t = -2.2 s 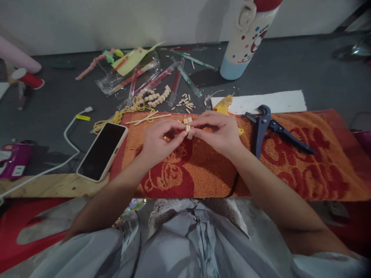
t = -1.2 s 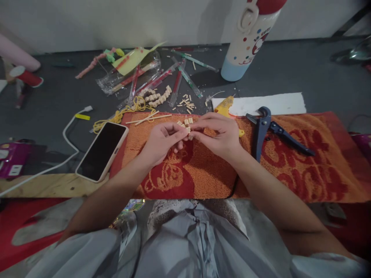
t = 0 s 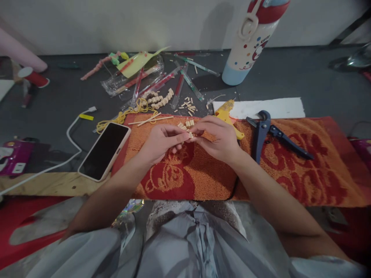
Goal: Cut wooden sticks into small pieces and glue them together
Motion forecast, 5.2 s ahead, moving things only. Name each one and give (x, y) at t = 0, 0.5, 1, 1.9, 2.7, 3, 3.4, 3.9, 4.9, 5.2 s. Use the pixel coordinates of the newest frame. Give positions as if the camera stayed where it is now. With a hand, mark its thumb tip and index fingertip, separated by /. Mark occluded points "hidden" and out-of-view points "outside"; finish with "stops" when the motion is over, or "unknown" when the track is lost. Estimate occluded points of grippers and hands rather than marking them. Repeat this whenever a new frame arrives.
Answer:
small block of glued wooden sticks: (190, 135) (191, 134) (192, 134) (189, 135) (189, 136) (191, 135) (186, 134) (178, 126) (173, 115) (176, 117)
left hand: (193, 135)/(189, 138) (169, 110)/(169, 113) (167, 114)/(165, 118) (191, 138)/(191, 137) (193, 138)/(189, 138) (194, 138)/(189, 138) (185, 136)/(188, 135) (182, 129)/(180, 131) (175, 111)/(168, 122) (179, 116)/(170, 124)
right hand: (191, 136)/(190, 135) (191, 134)/(192, 132) (193, 133)/(193, 132) (189, 138)/(190, 133) (195, 136)/(193, 141) (200, 131)/(197, 136) (209, 125)/(207, 135) (206, 123)/(202, 127) (221, 125)/(232, 122) (222, 126)/(230, 121)

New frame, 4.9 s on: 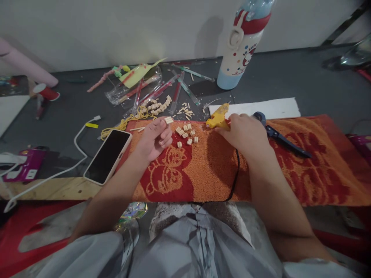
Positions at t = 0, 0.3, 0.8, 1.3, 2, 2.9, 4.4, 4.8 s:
yellow hot glue gun: (219, 117) (219, 117) (230, 92) (207, 113) (203, 115) (205, 116) (208, 114) (213, 110)
left hand: (171, 117)/(165, 127) (174, 121)/(167, 128) (172, 123)/(168, 125) (166, 120)/(166, 116) stops
right hand: (217, 127)/(228, 124) (218, 129)/(226, 124) (225, 100)/(222, 105) (206, 121)/(208, 136) (202, 125)/(207, 140) (203, 125)/(206, 140) (204, 125)/(207, 138) (206, 121)/(210, 134)

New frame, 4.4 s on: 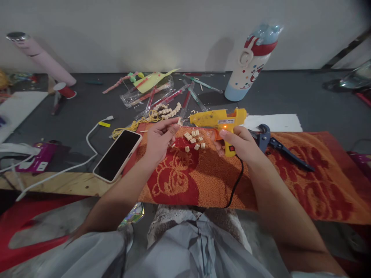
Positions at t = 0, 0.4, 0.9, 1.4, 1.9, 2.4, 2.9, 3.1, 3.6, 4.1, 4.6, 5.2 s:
yellow hot glue gun: (223, 122) (227, 119) (235, 118) (225, 127) (228, 124) stops
small block of glued wooden sticks: (179, 121) (179, 121) (177, 118) (175, 117) (165, 111) (159, 108) (185, 125) (189, 131) (194, 134) (196, 134) (196, 139) (195, 135)
short wooden stick piece: hidden hidden (173, 146) (173, 146) (173, 146) (180, 144) (189, 142) (194, 139) (198, 138) (199, 136) hidden hidden
left hand: (180, 124)/(179, 120) (180, 124)/(178, 119) (178, 122)/(175, 118) (176, 120)/(174, 116) (165, 112)/(165, 110) (160, 108)/(160, 107) (184, 128)/(185, 124) (190, 133)/(190, 129) (195, 136)/(194, 132) (198, 138)/(194, 138) (199, 140)/(194, 141) (197, 140)/(192, 136)
right hand: (218, 131)/(218, 144) (220, 128)/(220, 140) (233, 130)/(238, 122) (224, 137)/(233, 128) (183, 148)/(183, 146) (173, 146)/(174, 147) (193, 144)/(190, 144) (197, 142)/(196, 142) (199, 141)/(200, 136) (204, 138)/(206, 137) (205, 140)/(206, 141) (198, 137)/(197, 135)

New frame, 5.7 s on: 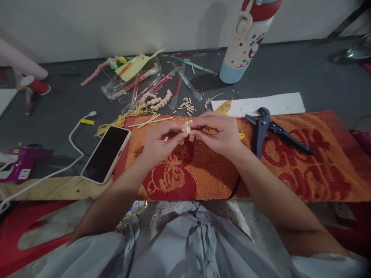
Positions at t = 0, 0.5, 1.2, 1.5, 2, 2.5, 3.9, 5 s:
yellow hot glue gun: (224, 107) (224, 107) (224, 107) (224, 107) (224, 107) (224, 107) (220, 115) (235, 101)
small block of glued wooden sticks: (187, 129) (187, 129) (188, 133) (188, 133) (186, 128) (186, 132) (176, 126) (175, 117)
left hand: (188, 136)/(185, 130) (191, 132)/(182, 132) (191, 134)/(182, 134) (191, 135)/(182, 134) (188, 127)/(182, 133) (188, 131)/(182, 135) (180, 123)/(176, 126) (177, 118)/(172, 121)
right hand: (190, 131)/(187, 130) (188, 130)/(187, 130) (185, 133)/(189, 133) (185, 133)/(189, 134) (187, 132)/(185, 125) (190, 132)/(181, 131) (219, 127)/(232, 124) (229, 113)/(227, 124)

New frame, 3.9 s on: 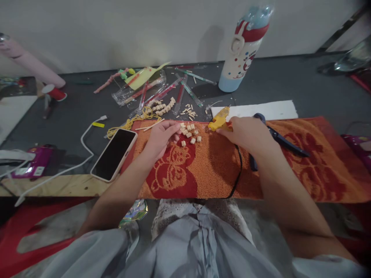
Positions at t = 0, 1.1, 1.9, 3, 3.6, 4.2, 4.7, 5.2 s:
yellow hot glue gun: (220, 120) (232, 105) (220, 118) (222, 119) (222, 118) (226, 116) (227, 115) (236, 105)
small block of glued wooden sticks: (179, 128) (179, 120) stops
left hand: (183, 126)/(179, 128) (180, 121)/(176, 124) (177, 123)/(176, 122) (179, 123)/(177, 122) (178, 124)/(177, 122) (178, 123)/(176, 122) (179, 123)/(177, 122) (178, 120)/(176, 121)
right hand: (219, 130)/(231, 128) (226, 116)/(225, 126) (218, 129)/(219, 144) (219, 129)/(220, 143) (219, 129)/(222, 141) (223, 126)/(226, 142) (225, 126)/(227, 141) (229, 116)/(232, 119)

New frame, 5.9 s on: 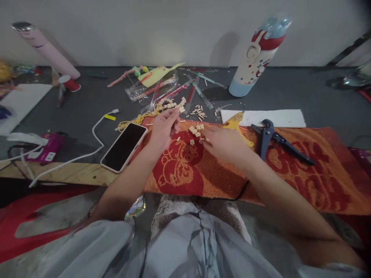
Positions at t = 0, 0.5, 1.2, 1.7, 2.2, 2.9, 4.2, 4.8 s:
small block of glued wooden sticks: (181, 110) (175, 105) (178, 106) (197, 122) (199, 124) stops
short wooden stick piece: (178, 139) (184, 135) (194, 127) (201, 124) hidden hidden hidden hidden
left hand: (181, 109)/(179, 113) (174, 105)/(172, 109) (176, 107)/(177, 109) (197, 122)/(196, 122) (200, 124)/(197, 128) (202, 125)/(198, 125) (202, 126)/(194, 127) (203, 125)/(194, 129)
right hand: (205, 137)/(206, 138) (181, 137)/(182, 140) (198, 132)/(197, 130) (206, 129)/(199, 126) (204, 124)/(203, 123) (202, 125)/(202, 125) stops

